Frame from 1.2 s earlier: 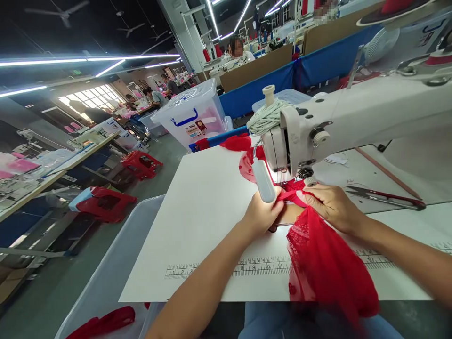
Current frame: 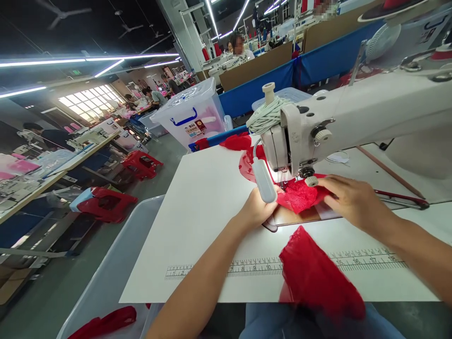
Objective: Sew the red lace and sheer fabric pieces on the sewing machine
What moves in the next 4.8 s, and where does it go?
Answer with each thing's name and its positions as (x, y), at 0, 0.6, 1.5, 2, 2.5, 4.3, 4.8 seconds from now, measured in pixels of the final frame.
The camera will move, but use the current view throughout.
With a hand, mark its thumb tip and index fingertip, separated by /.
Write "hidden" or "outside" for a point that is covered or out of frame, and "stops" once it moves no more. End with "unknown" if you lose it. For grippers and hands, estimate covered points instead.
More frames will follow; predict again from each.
left hand: (276, 199)/(282, 201) (280, 194)/(275, 202) (282, 207)/(278, 214) (283, 209)/(286, 212) (312, 239)/(291, 207) (311, 237)/(288, 200) (316, 246)/(290, 204)
right hand: (324, 189)/(313, 188) (322, 186)/(319, 185) (313, 199)/(310, 206) (322, 207)/(305, 213) (330, 209)/(316, 215) unknown

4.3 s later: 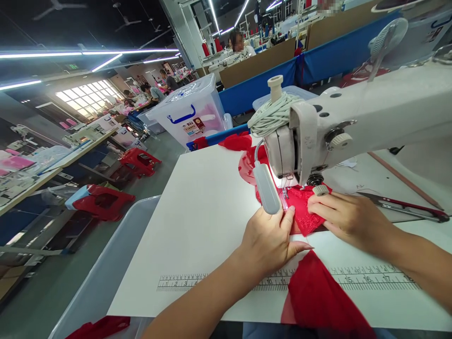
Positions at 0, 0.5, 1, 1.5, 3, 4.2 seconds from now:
red lace and sheer fabric piece: (302, 209) (301, 208) (301, 205) (300, 204) (298, 202) (295, 196)
left hand: (318, 252)/(292, 208) (324, 263)/(293, 212) (321, 256)/(292, 207) (286, 219)/(284, 221) (302, 229)/(292, 223) (316, 244)/(291, 204)

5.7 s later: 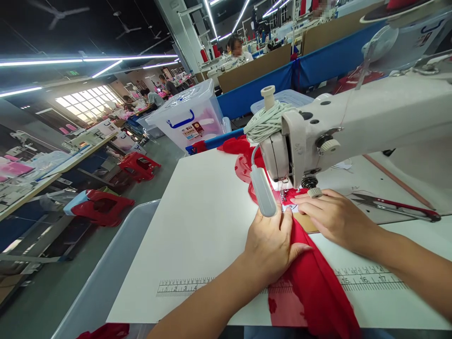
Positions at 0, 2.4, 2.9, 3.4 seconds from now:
red lace and sheer fabric piece: (288, 197) (248, 181) stops
left hand: (318, 249)/(291, 213) (247, 260)/(261, 245) (250, 268)/(268, 255) (287, 291)/(301, 280)

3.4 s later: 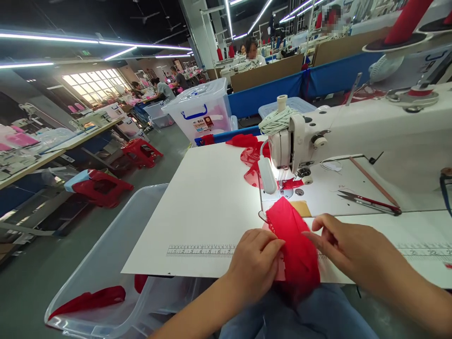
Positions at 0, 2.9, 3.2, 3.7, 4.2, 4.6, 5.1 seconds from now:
red lace and sheer fabric piece: (292, 245) (293, 238) (297, 242) (297, 245) (296, 255) (297, 250) (295, 247)
left hand: (276, 249)/(287, 244) (279, 227)/(283, 214) (282, 254)/(287, 237) (268, 218)/(273, 216) (297, 215)/(294, 225) (297, 215)/(286, 222) (283, 218)/(281, 208)
right hand: (312, 233)/(318, 235) (319, 216)/(282, 237) (302, 225)/(292, 212) (302, 214)/(290, 215) (304, 229)/(300, 216) (306, 217)/(308, 207) (302, 221)/(287, 216)

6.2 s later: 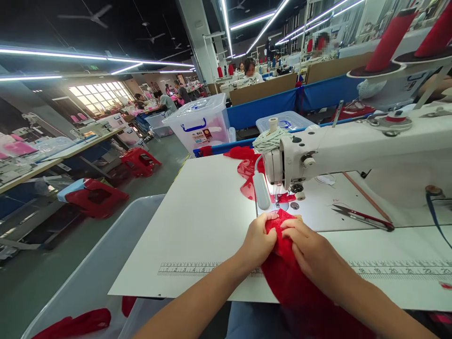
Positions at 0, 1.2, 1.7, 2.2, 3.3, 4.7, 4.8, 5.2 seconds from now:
red lace and sheer fabric piece: (291, 266) (305, 254) (304, 254) (304, 253) (304, 250) (306, 245) stops
left hand: (274, 234)/(281, 217) (294, 239)/(281, 215) (295, 239)/(281, 212) (291, 231)/(280, 212) (289, 235)/(277, 210) (293, 247)/(282, 214) (292, 245)/(282, 213) (294, 248)/(282, 217)
right hand: (298, 240)/(285, 246) (298, 224)/(280, 216) (297, 222)/(281, 214) (299, 220)/(283, 215) (297, 220)/(281, 211) (308, 217)/(297, 224) (308, 217)/(297, 224) (307, 217)/(287, 215)

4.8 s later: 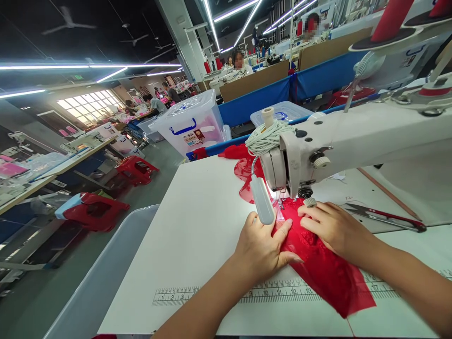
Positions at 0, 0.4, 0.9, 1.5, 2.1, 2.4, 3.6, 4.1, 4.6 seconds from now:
red lace and sheer fabric piece: (321, 259) (325, 260) (322, 262) (320, 260) (321, 260) (316, 257) (306, 214) (316, 208) (316, 206)
left hand: (305, 264)/(289, 221) (310, 268)/(289, 225) (310, 268)/(290, 228) (313, 269)/(288, 221) (311, 270)/(288, 218) (279, 245)/(277, 257) (283, 212)/(275, 220) (286, 216)/(274, 217) (276, 218)/(273, 220)
right hand: (320, 223)/(308, 232) (319, 224)/(295, 223) (317, 229)/(299, 234) (312, 228)/(297, 230) (317, 223)/(291, 222) (325, 247)/(298, 239) (328, 211)/(316, 202) (338, 195)/(345, 207) (334, 194)/(343, 206)

